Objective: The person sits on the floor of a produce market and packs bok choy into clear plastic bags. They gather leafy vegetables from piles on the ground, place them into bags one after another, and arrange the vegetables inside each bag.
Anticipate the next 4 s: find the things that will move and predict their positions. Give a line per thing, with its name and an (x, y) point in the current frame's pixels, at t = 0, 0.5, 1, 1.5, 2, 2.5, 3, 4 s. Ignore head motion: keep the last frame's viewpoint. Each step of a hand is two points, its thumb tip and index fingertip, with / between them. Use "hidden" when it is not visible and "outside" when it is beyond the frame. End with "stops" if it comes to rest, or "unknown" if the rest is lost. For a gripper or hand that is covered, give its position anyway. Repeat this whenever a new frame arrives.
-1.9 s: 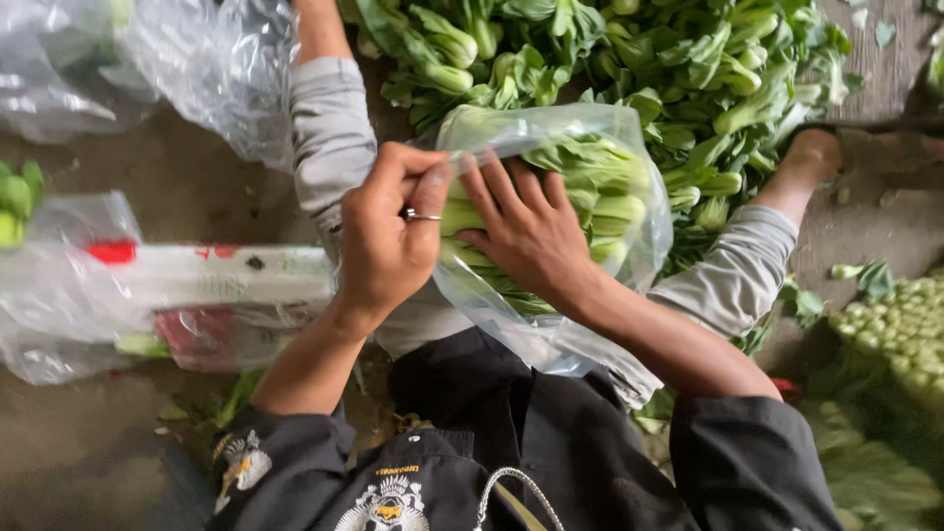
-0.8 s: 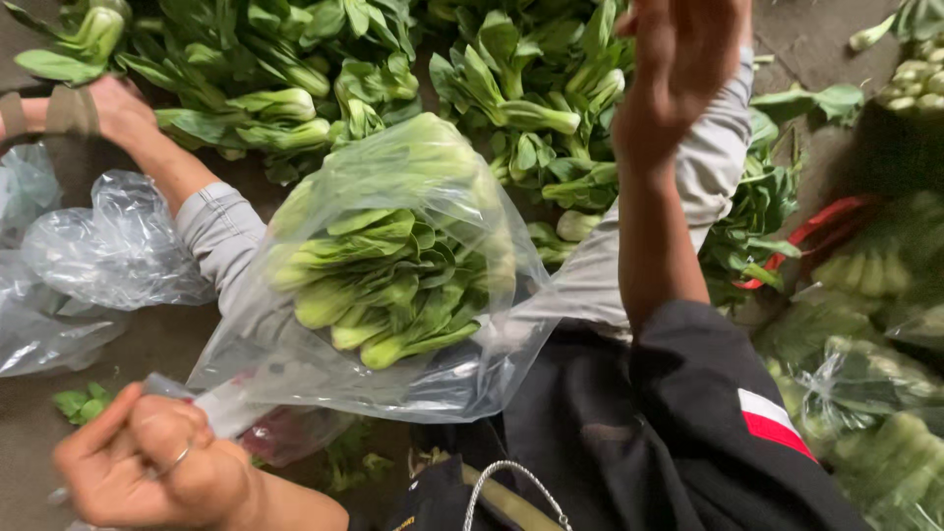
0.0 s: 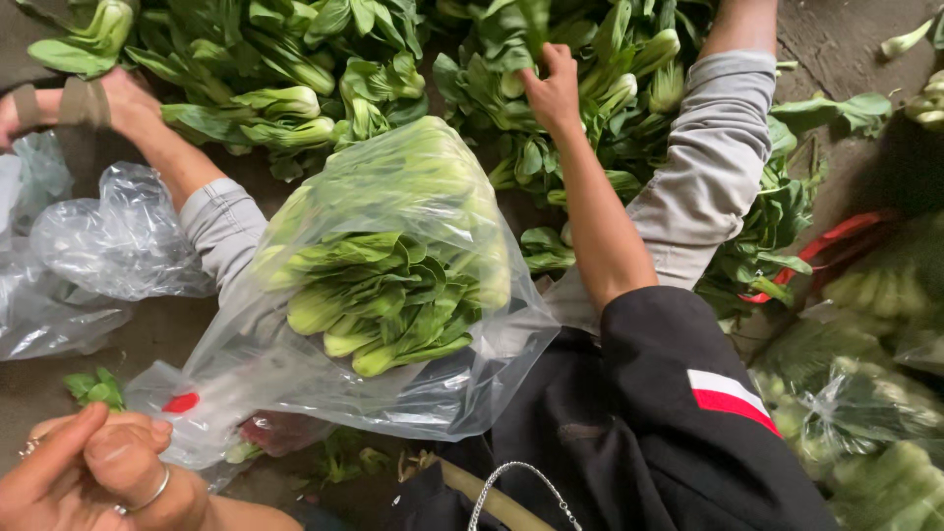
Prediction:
clear plastic bag filled with bok choy: (386, 277) (386, 277) (386, 277) (386, 277) (402, 253) (423, 254) (431, 256) (416, 252)
head of bok choy: hidden hidden hidden outside (629, 213) hidden hidden hidden
left hand: (116, 449)/(95, 424) (157, 417)/(126, 400) (270, 341)/(219, 324) (252, 273)/(238, 267) (239, 204)/(233, 211) (239, 213)/(238, 210) (270, 220)/(264, 220) (243, 220)/(241, 218)
right hand: (511, 64)/(527, 49) (559, 41)/(582, 1) outside outside (584, 245)/(521, 102) (353, 267)/(286, 199) (350, 249)/(307, 211) (358, 188)/(368, 186)

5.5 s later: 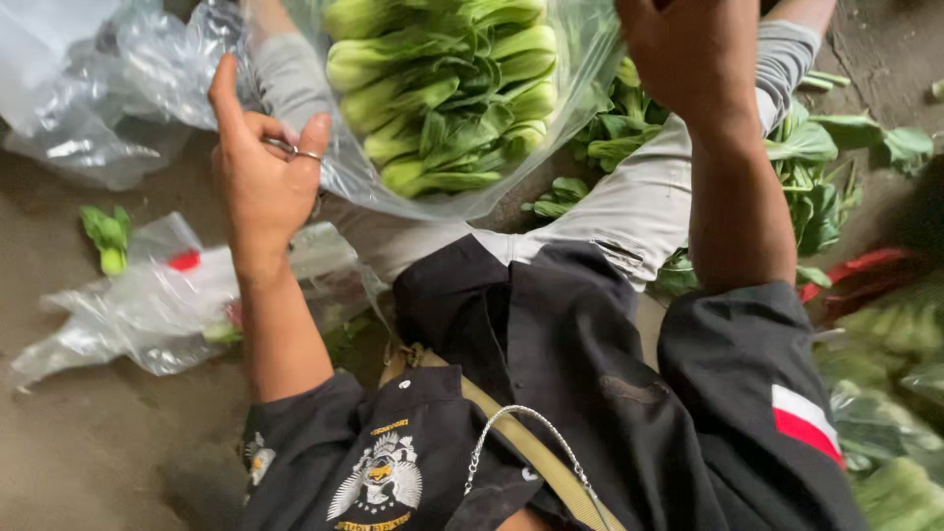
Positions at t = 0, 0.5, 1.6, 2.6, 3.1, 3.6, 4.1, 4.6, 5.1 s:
clear plastic bag filled with bok choy: (450, 89) hidden outside hidden hidden (464, 5) (589, 189) (638, 199) (591, 158)

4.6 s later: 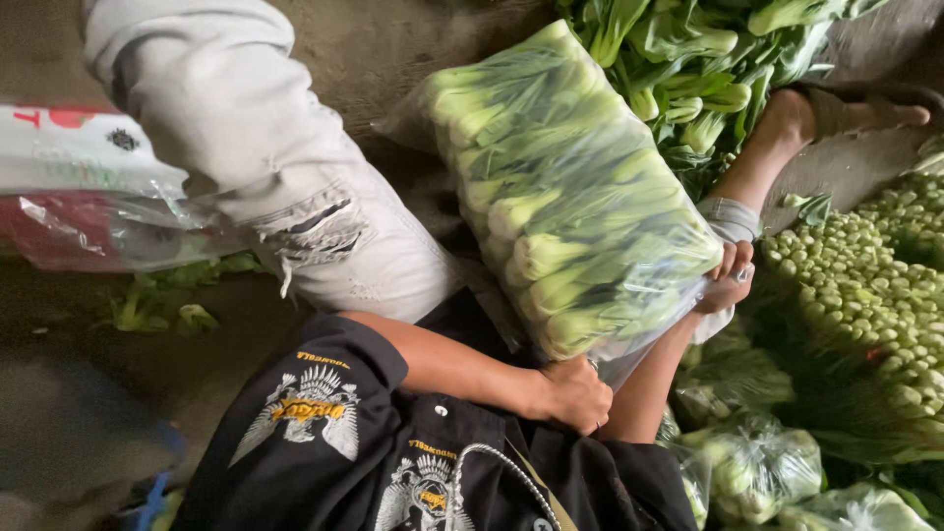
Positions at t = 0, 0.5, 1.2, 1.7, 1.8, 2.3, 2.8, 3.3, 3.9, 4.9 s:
clear plastic bag filled with bok choy: (568, 199) (570, 184) (559, 122) (632, 197) (609, 171) (618, 125) (610, 102) (606, 51) outside hidden
left hand: (592, 425)/(582, 418) (589, 405)/(594, 357) (600, 121)/(600, 57) (555, 178)/(551, 172) (542, 155)/(549, 160) (617, 118)/(589, 67) (641, 120)/(586, 54) (641, 13)/(609, 42) outside unknown
right hand: (750, 256)/(742, 270) (801, 211)/(779, 219) (785, 6)/outside (643, 266)/(688, 214) (635, 218)/(664, 156) (635, 126)/(648, 128) (641, 111)/(670, 116) (734, 115)/(723, 110) (794, 103)/(728, 42) outside

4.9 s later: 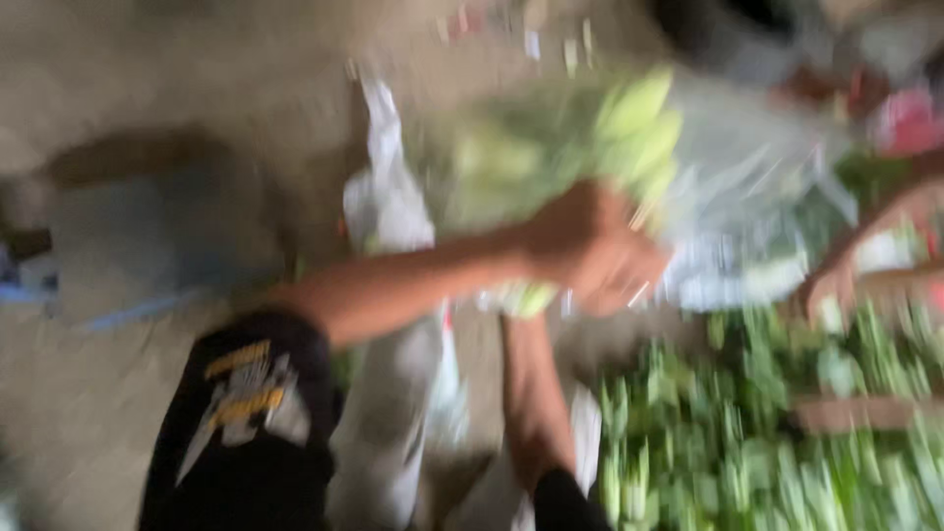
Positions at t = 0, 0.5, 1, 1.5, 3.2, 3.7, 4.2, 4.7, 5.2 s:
clear plastic bag filled with bok choy: (568, 162) (430, 80) (424, 82) (417, 84) hidden hidden hidden hidden hidden
empty clear plastic bag: (579, 309) (579, 309) (579, 309) (579, 309) (579, 309) (539, 379) outside outside outside
left hand: (644, 261)/(659, 244) (392, 36)/(378, 38) unknown
right hand: (562, 230)/(520, 198) (446, 122)/(419, 111) (423, 225)/(412, 209) (484, 404)/(476, 394) outside outside outside outside outside

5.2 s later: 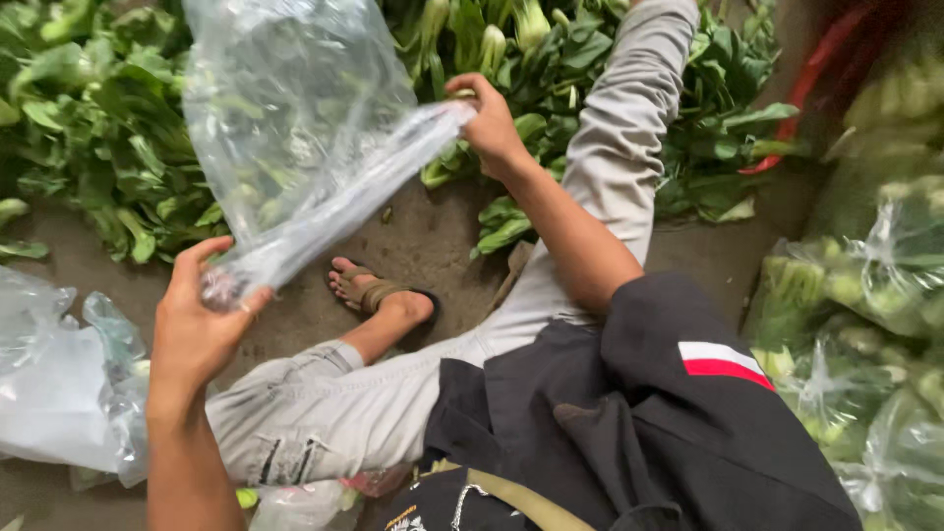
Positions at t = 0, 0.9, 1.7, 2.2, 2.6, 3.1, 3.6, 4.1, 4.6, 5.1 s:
empty clear plastic bag: (302, 140) (288, 217) (366, 172) (201, 277) (292, 128) (287, 223) (257, 277) (335, 232) (270, 107) (271, 256)
left hand: (257, 295)/(229, 252) (233, 238)/(176, 198) (283, 155)/(291, 153) (72, 136)/(13, 108) unknown
right hand: (445, 117)/(443, 91) (430, 150)/(422, 123) (480, 51)/(454, 42) unknown

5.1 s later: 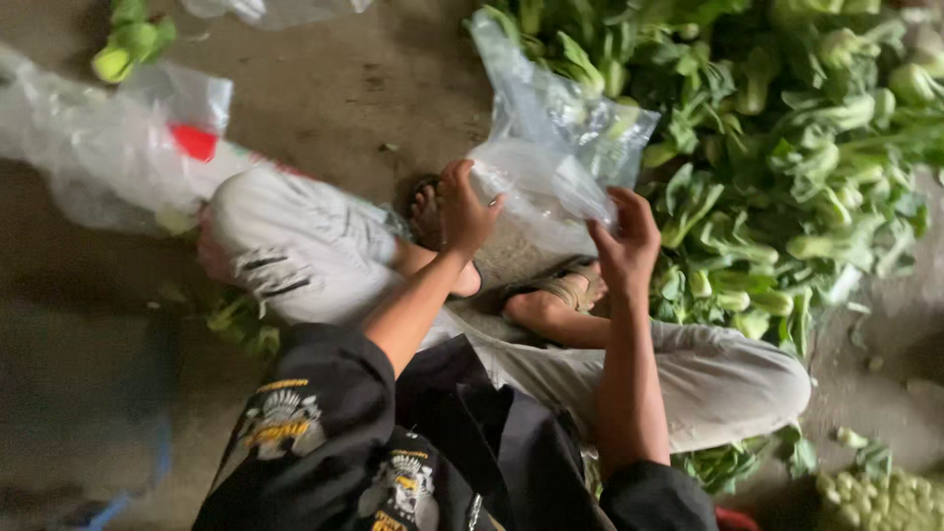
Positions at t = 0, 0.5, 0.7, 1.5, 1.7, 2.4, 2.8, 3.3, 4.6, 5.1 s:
empty clear plastic bag: (553, 148) (566, 175) (590, 183) (564, 177) (563, 191) (561, 234) (531, 188) (550, 200) (514, 221) (530, 185)
left hand: (504, 191)/(477, 154) (486, 161)/(489, 159) (494, 180)/(499, 178) (463, 152)/(461, 111) (471, 181)/(464, 148) (475, 186)/(479, 182) (426, 111)/(422, 112) (479, 161)/(469, 148) (505, 233)/(507, 212) (491, 158)/(492, 160)
right hand: (593, 224)/(612, 193) (651, 230)/(697, 215) (624, 277)/(696, 258) (674, 281)/(727, 233) (677, 267)/(720, 235) (663, 261)/(660, 244) (681, 251)/(662, 227) (640, 238)/(655, 233) (524, 232)/(534, 224) (575, 194)/(615, 188)

